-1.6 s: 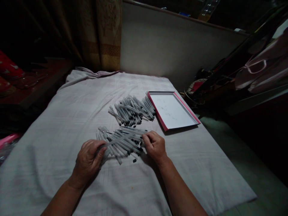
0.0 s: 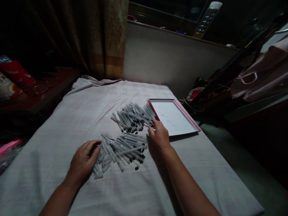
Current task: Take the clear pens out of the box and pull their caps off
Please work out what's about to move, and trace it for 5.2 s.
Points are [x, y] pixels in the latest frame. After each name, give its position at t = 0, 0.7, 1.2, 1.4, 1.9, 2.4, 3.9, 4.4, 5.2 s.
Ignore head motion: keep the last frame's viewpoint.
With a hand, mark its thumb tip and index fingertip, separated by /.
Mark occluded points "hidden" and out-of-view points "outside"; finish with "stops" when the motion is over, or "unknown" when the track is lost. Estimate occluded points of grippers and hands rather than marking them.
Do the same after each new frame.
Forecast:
clear pen with black end: [131, 151] [131, 151] [134, 173] [130, 168] hidden hidden hidden hidden hidden
clear pen with black end: [144, 123] [142, 130] [146, 129] [147, 129] [149, 131] [134, 145] [126, 150] stops
left hand: [99, 147]/[100, 143] [113, 160]/[114, 154] [125, 175]/[125, 171] [122, 167]/[124, 166] [106, 152]/[110, 148] [113, 153]/[113, 141] [110, 156]/[112, 157] stops
right hand: [150, 128]/[149, 121] [150, 133]/[147, 134] [152, 132]/[150, 134] [154, 133]/[152, 135] [155, 134]/[153, 135] [145, 144]/[144, 149] [139, 146]/[139, 146] stops

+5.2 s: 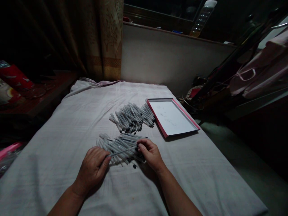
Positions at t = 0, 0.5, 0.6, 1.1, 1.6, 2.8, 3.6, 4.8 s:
clear pen with black end: [124, 151] [124, 151] [123, 151] [120, 148] [121, 150] [123, 145] [134, 139] hidden
clear pen cap: hidden hidden hidden [105, 153] [106, 155] [101, 149] [89, 149] hidden
left hand: [108, 157]/[110, 158] [109, 157]/[110, 158] [107, 157]/[108, 158] [103, 155]/[105, 155] [104, 156]/[106, 155] [99, 152]/[100, 149] [90, 150]/[91, 155] [92, 146]/[94, 143]
right hand: [137, 146]/[137, 145] [137, 146]/[136, 146] [138, 146]/[138, 145] [137, 146]/[133, 146] [137, 145]/[136, 144] [145, 142]/[143, 145] [144, 140]/[145, 146] [140, 125]/[139, 123]

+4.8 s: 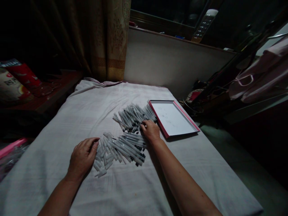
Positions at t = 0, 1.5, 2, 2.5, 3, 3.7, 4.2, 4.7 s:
clear pen with black end: [137, 119] [124, 147] [124, 148] [125, 149] [125, 149] [124, 150] [125, 148] [122, 145]
left hand: [98, 143]/[98, 140] [108, 153]/[109, 154] [108, 154]/[110, 155] [109, 154]/[110, 155] [109, 154]/[110, 155] [109, 154]/[109, 157] [108, 154]/[109, 157] [104, 152]/[105, 156]
right hand: [142, 124]/[142, 123] [139, 145]/[136, 143] [138, 146]/[138, 144] [138, 146]/[138, 144] [139, 145]/[138, 144] [138, 147]/[138, 145] [139, 143]/[140, 150] [141, 144]/[139, 143]

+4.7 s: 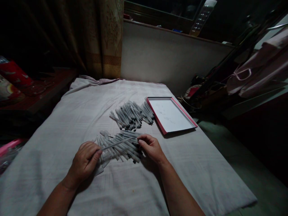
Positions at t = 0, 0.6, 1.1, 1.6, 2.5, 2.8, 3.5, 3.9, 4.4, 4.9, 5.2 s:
clear pen with black end: [118, 143] [120, 147] [132, 135] [123, 142] [117, 152] [126, 138] hidden hidden hidden hidden hidden
clear pen with black end: hidden hidden hidden hidden hidden hidden [117, 120] [119, 122] [114, 137] [118, 146] [118, 147]
clear pen cap: [102, 149] [105, 151] [92, 143] [100, 148] hidden hidden hidden hidden hidden hidden hidden
clear pen cap: hidden hidden hidden hidden hidden hidden [112, 117] [113, 118] [103, 138] [104, 149] [104, 150]
left hand: [100, 151]/[101, 154] [102, 153]/[104, 154] [88, 147]/[89, 146] [99, 150]/[100, 148] [102, 153]/[102, 158] unknown
right hand: [138, 141]/[136, 141] [137, 143]/[134, 140] [147, 132]/[147, 134] [142, 138]/[142, 143] [128, 150]/[130, 157] [138, 139]/[136, 143] [129, 129]/[128, 128] [124, 124]/[125, 124] [125, 136]/[123, 139] [132, 139]/[136, 147] [132, 141]/[133, 145]

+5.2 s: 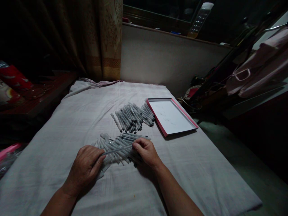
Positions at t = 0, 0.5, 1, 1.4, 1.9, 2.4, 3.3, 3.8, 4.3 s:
clear pen with black end: [118, 150] [119, 150] [120, 150] [119, 150] [119, 151] [120, 150] [119, 151] [122, 146] [125, 140]
clear pen cap: [104, 154] [104, 154] [105, 155] [105, 155] [105, 155] [105, 156] [105, 155] [104, 151] [100, 146]
left hand: [103, 156]/[105, 155] [102, 157]/[104, 156] [103, 157]/[105, 156] [103, 157]/[105, 158] [103, 158]/[105, 157] [103, 158]/[105, 157] [102, 158]/[105, 156] [99, 155]/[101, 152] [95, 152]/[97, 148]
right hand: [132, 144]/[133, 148] [133, 145]/[132, 146] [133, 143]/[135, 149] [134, 146]/[133, 147] [133, 147]/[132, 147] [135, 146]/[135, 146] [134, 145]/[132, 146] [138, 140]/[138, 141] [140, 142]/[138, 144]

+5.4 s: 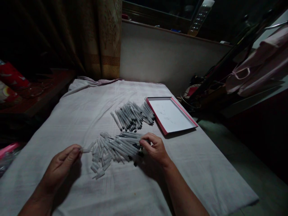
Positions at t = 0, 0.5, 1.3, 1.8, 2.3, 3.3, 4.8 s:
clear pen with black end: [127, 140] [124, 142] [121, 178] [117, 163] [116, 160] stops
clear pen with black end: hidden hidden [144, 116] [144, 116] [123, 140] [119, 149] [119, 150]
left hand: [81, 148]/[85, 154] [83, 143]/[85, 140] [108, 165]/[110, 152] [111, 162]/[111, 159] [105, 155]/[105, 148] [102, 156]/[105, 151] [104, 157]/[104, 158]
right hand: [137, 141]/[137, 146] [135, 140]/[134, 141] [148, 124]/[148, 123] [147, 122]/[148, 123] [136, 143]/[132, 144] [133, 145]/[134, 148] [134, 145]/[133, 143]

